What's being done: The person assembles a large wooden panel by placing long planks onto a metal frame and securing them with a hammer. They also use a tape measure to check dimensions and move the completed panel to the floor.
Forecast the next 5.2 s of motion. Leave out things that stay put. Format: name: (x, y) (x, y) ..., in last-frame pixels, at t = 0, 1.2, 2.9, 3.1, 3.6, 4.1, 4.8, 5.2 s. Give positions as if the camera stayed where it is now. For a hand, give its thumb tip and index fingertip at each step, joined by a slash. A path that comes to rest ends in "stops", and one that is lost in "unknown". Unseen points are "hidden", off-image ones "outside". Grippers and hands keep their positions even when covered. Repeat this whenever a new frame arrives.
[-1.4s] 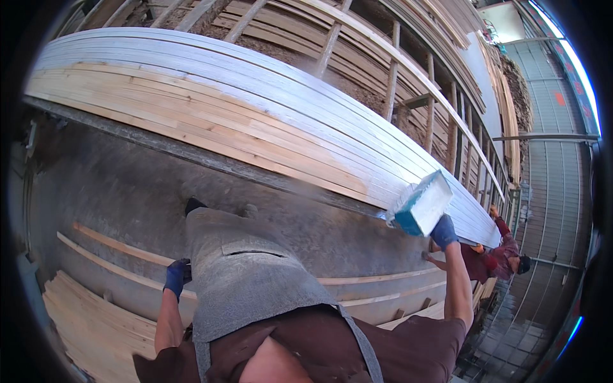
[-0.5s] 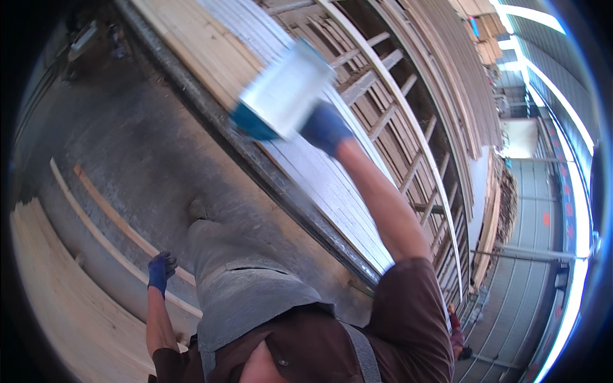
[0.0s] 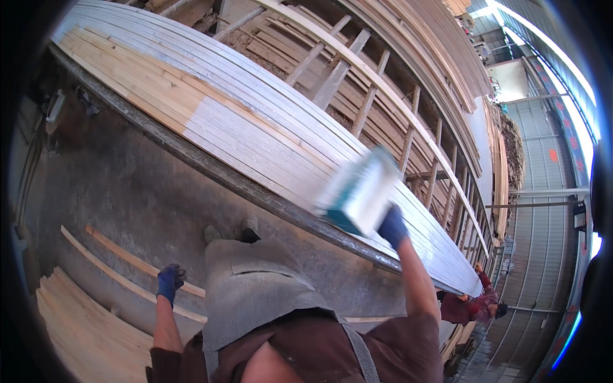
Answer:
teal glue applicator box: (360, 191) (159, 19) (94, 21) hidden (86, 21) (134, 2) hidden hidden
left hand: (173, 264)/(179, 264) (127, 220)/(134, 220) (78, 186)/(83, 185) (69, 193)/(73, 191) (72, 202)/(77, 200) (66, 171)/(71, 171) (54, 204)/(58, 205) (42, 178)/(46, 178)
right hand: (370, 212)/(367, 204) (187, 35)/(185, 32) (115, 30)/(119, 29) (81, 24)/(86, 23) (106, 28)/(111, 24) (154, 20)/(164, 16) unknown

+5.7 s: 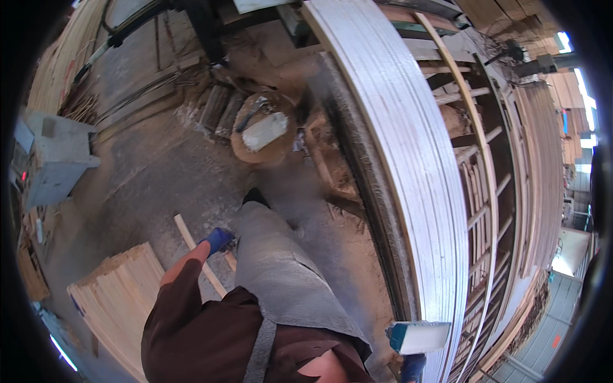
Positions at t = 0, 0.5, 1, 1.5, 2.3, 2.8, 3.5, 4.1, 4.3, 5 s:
teal glue applicator box: (419, 337) (303, 156) (262, 129) (264, 124) stops
bunch of long glued planks: (445, 172) (445, 172) (445, 172) (445, 172) (445, 172) (445, 172) (465, 135) (502, 128) (514, 141) (513, 130)
left hand: (232, 234)/(235, 239) (190, 222)/(196, 223) (186, 270)/(192, 275) (174, 238)/(180, 242) (236, 182)/(240, 189) (355, 78)/(349, 66) (429, 120)/(455, 107) (454, 103)/(474, 87) (458, 105)/(477, 91) (446, 80)/(454, 65)
right hand: (407, 346)/(414, 341) (323, 188)/(320, 183) (279, 156)/(281, 158) (266, 152)/(269, 154) (488, 188)/(481, 189) (466, 165)/(465, 167) (447, 189)/(436, 193) (475, 194)/(465, 194) (481, 194)/(472, 190) (493, 181)/(488, 179)

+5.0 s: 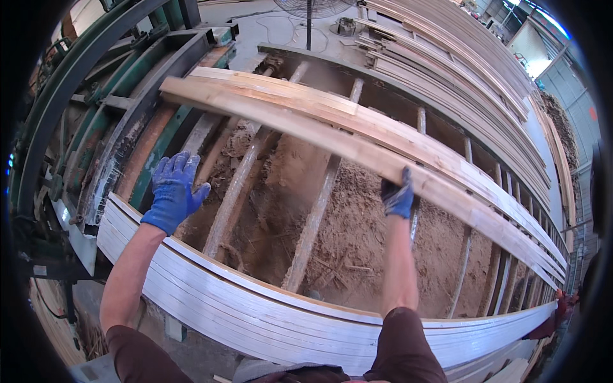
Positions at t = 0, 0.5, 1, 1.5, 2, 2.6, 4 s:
bunch of long glued planks: (335, 126) (454, 142) stops
left hand: (204, 187)/(195, 157) (195, 218)/(186, 190) (160, 243)/(146, 216) (209, 310)/(186, 262) (219, 308)/(211, 262) (244, 311)/(245, 268) (505, 352)/(512, 340)
right hand: (406, 168)/(400, 166) (384, 251)/(372, 259) (407, 163)/(404, 172) (341, 295)/(339, 297) (319, 285)/(325, 296) (433, 312)/(424, 309) outside

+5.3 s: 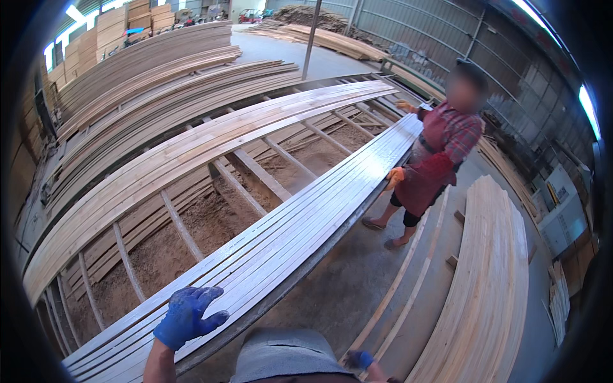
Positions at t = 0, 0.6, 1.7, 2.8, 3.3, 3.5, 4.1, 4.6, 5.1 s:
left hand: (226, 319)/(216, 298) (249, 237)/(237, 223) (294, 367)/(273, 373) unknown
right hand: (331, 354)/(327, 355) (362, 271)/(360, 276) (322, 284)/(324, 286) unknown

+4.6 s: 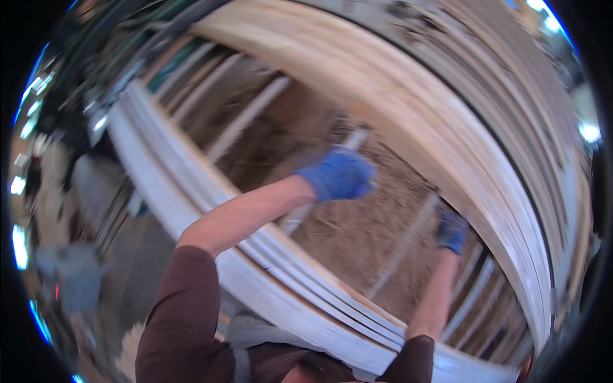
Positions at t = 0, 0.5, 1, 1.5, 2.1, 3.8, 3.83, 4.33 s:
putty knife with black handle: hidden hidden hidden hidden (118, 186) outside outside outside
long wooden plank: (393, 139) (485, 159) stops
long wooden plank: (259, 215) (301, 118) hidden hidden (444, 184) stops
left hand: (374, 185)/(364, 177) (138, 215)/(143, 209) (131, 202)/(130, 205) (154, 188)/(154, 189) (125, 199)/(129, 194) outside outside outside/(510, 382)
right hand: (462, 207)/(452, 204) (464, 229)/(454, 230) (345, 268)/(347, 271) (223, 346)/(224, 349) (205, 329)/(216, 327) outside outside outside

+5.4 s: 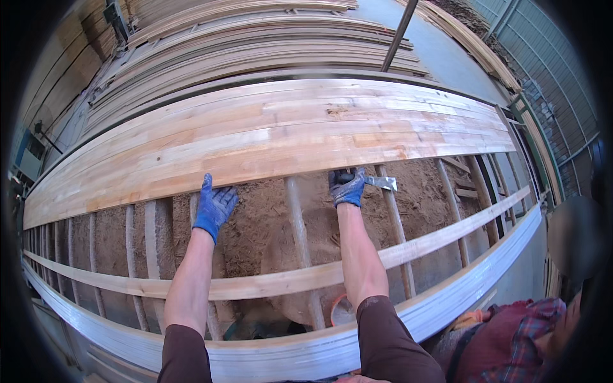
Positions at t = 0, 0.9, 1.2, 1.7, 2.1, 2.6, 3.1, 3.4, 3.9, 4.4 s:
putty knife with black handle: (374, 181) (392, 217) (382, 144) (368, 116) (379, 144) (352, 181) (359, 114) (366, 113) (422, 197) (418, 257)
long wooden plank: (278, 169) (281, 251) (285, 234) (326, 238) (332, 209) (305, 214) (289, 216) stops
long wooden plank: (278, 153) (281, 227) (283, 213) (324, 215) (330, 191) (301, 194) (287, 194) stops
long wooden plank: (278, 137) (278, 137) (278, 137) (296, 133) (288, 175) stops
long wooden plank with dark knot: (278, 120) (278, 120) (278, 120) (278, 120) (278, 120) (278, 120) (278, 120) (279, 118) (302, 196) (300, 262)
left hand: (208, 174)/(225, 181) (222, 215)/(235, 217) (223, 213)/(233, 223) (284, 255)/(283, 218) (283, 229)/(274, 197) (286, 259)/(273, 223) (290, 258)/(275, 225) (291, 257)/(276, 225) (175, 197)/(200, 185) (192, 262)/(211, 253)
right hand: (363, 166)/(352, 160) (369, 222)/(360, 227) (365, 155)/(356, 154) (344, 124)/(346, 127) (372, 179)/(369, 169) (365, 203)/(362, 197) (336, 118)/(336, 118) (339, 116)/(340, 115) (387, 205)/(382, 200) (395, 264)/(388, 260)

